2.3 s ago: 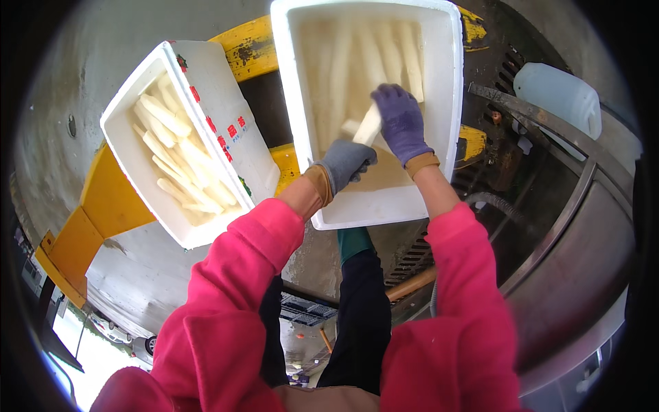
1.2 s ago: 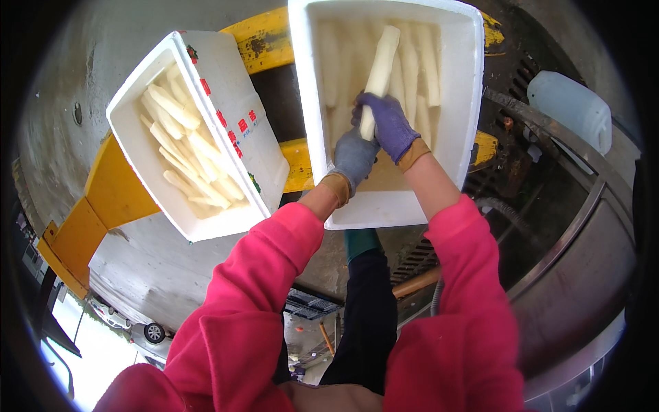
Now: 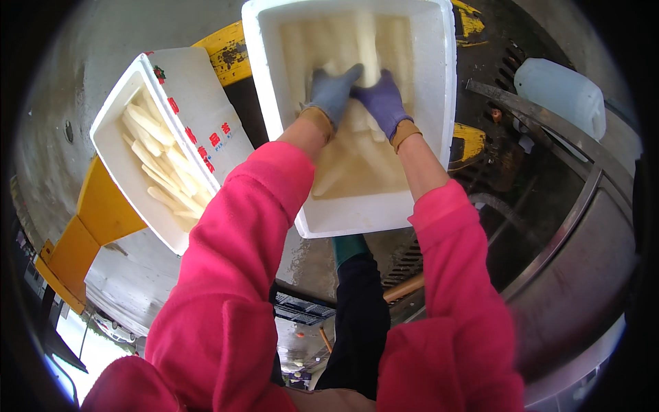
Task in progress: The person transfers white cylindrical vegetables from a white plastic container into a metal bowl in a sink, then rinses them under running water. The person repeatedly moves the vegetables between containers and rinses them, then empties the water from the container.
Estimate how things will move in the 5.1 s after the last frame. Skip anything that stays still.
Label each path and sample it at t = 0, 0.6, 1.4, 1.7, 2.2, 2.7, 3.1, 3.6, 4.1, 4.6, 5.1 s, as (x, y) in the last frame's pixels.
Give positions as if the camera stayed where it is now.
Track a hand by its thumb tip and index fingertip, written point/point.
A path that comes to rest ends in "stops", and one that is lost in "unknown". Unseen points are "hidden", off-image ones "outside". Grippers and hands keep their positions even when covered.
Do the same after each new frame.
bunch of peeled white vegetable sticks: (358, 88) (337, 101) (538, 387) outside (461, 386) (454, 371) stops
bunch of peeled white vegetable sticks: hidden hidden hidden hidden hidden hidden (392, 148) (392, 148) (378, 135) (371, 141) (373, 138)
left hand: (360, 64)/(344, 67) (336, 105)/(331, 93) outside/(556, 365) outside (465, 396)/(465, 384) (469, 399)/(471, 387) (533, 398)/(546, 379) (377, 183)/(376, 174) (366, 126)/(350, 130) (374, 117)/(361, 115) (382, 125)/(375, 121)
right hand: (345, 85)/(372, 72) (319, 133)/(348, 98) outside/(529, 403) outside (460, 389)/(462, 380) (446, 359)/(446, 359) outside (428, 219)/(447, 196) (371, 151)/(412, 126) (372, 128)/(383, 113) (382, 136)/(376, 122)

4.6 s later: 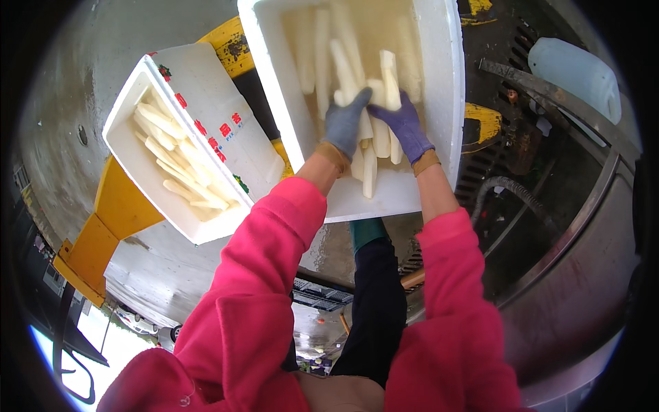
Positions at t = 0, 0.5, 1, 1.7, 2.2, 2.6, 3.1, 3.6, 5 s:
bunch of peeled white vegetable sticks: (371, 118) (368, 114) (382, 135) outside outside (466, 378) (460, 357) (460, 357) hidden
large bunch of peeled white vegetable sticks: hidden hidden hidden hidden hidden hidden hidden outside (350, 65)
left hand: (369, 92)/(358, 92) (374, 98)/(369, 96) (388, 136)/(379, 120) unknown
right hand: (369, 105)/(383, 89) (376, 110)/(372, 97) (384, 152)/(390, 120) unknown

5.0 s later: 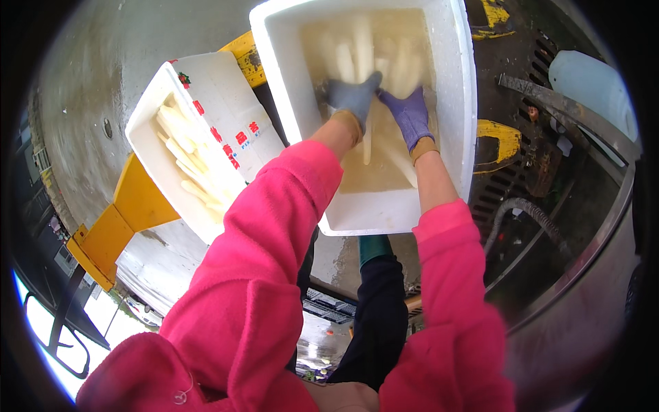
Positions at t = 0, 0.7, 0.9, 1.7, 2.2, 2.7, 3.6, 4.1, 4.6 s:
large bunch of peeled white vegetable sticks: (373, 82) (374, 96) (374, 96) (408, 107) (192, 180) (195, 171) (194, 151) stops
pair of long peeled vegetable sticks: hidden hidden hidden hidden hidden hidden hidden (371, 86) (408, 91)
left hand: (379, 75)/(359, 79) (376, 81)/(368, 83) (380, 87)/(366, 83) (415, 135)/(382, 108) (201, 216)/(198, 189) (189, 172)/(194, 162) (220, 146)/(214, 128) (204, 161)/(203, 144) (179, 184)/(182, 167)
right hand: (378, 90)/(408, 80) (381, 96)/(384, 87) (383, 96)/(384, 86) (426, 145)/(432, 124) (229, 215)/(239, 180) (191, 183)/(203, 154) (349, 99)/(383, 66) (358, 84)/(378, 62) (388, 87)/(403, 65)

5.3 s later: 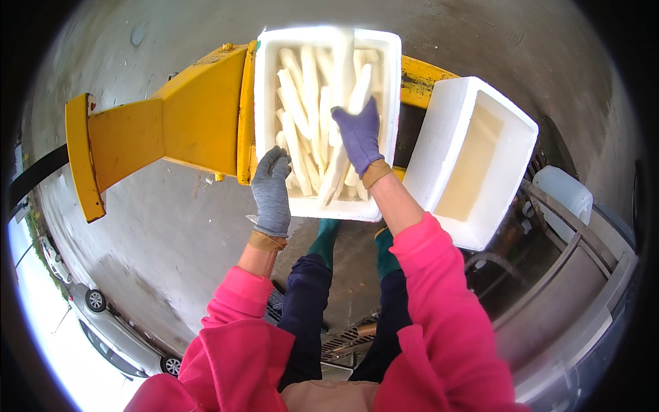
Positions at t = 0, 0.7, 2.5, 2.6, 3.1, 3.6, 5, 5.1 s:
pair of long peeled vegetable sticks: (346, 118) (367, 137) (367, 137) (367, 137) hidden hidden hidden hidden
handful of three peeled vegetable sticks: hidden hidden (456, 164) (474, 168) (319, 129) (327, 136) stops
left hand: (283, 160)/(279, 149) (330, 123)/(309, 101) (334, 130)/(321, 108) (331, 134)/(316, 113) (306, 135)/(289, 118) (338, 138)/(309, 108) (288, 127)/(292, 129) (310, 123)/(314, 129)
right hand: (335, 106)/(349, 98) (454, 176)/(470, 178) (454, 172)/(447, 166) (471, 178)/(462, 167) (348, 148)/(358, 127) (471, 131)/(481, 118) (412, 151)/(413, 144) (452, 171)/(446, 166)

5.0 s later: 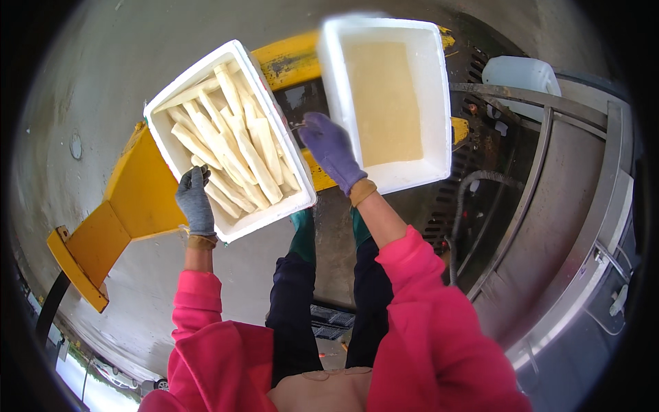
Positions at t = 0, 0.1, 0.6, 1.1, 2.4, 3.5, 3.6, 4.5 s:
left hand: (197, 169)/(203, 168) (206, 158)/(215, 159) (270, 110)/(269, 125) (533, 277)/(527, 281) (517, 357)/(508, 361) (497, 356)/(497, 350) (504, 363)/(497, 359) (562, 320)/(563, 308)
right hand: (300, 127)/(302, 119) (353, 121)/(348, 118) (534, 158)/(532, 168) (524, 352)/(523, 351) (511, 355)/(515, 346) (499, 349)/(501, 344) (501, 353)/(502, 348) (520, 348)/(523, 341)

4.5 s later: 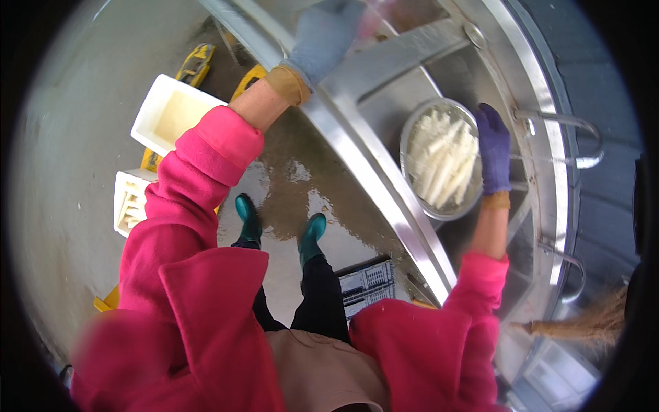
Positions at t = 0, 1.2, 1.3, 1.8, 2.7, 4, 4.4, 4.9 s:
plain white foam box: (180, 121) (189, 131) (189, 132) (190, 135) (250, 190) (369, 278) (371, 272) (362, 272)
left hand: (364, 12)/(362, 11) (145, 137)/(133, 139) (143, 134)/(131, 137) (141, 138)/(140, 139) (199, 152)/(197, 146) (362, 223)/(358, 222) (367, 218)/(361, 217) (355, 218)/(348, 215)
right hand: (479, 113)/(482, 106) (234, 118)/(239, 112) (235, 118)/(238, 113) (238, 118)/(240, 111) (305, 239)/(311, 227) (401, 311)/(400, 312) (405, 304)/(405, 302) (394, 303)/(394, 301)

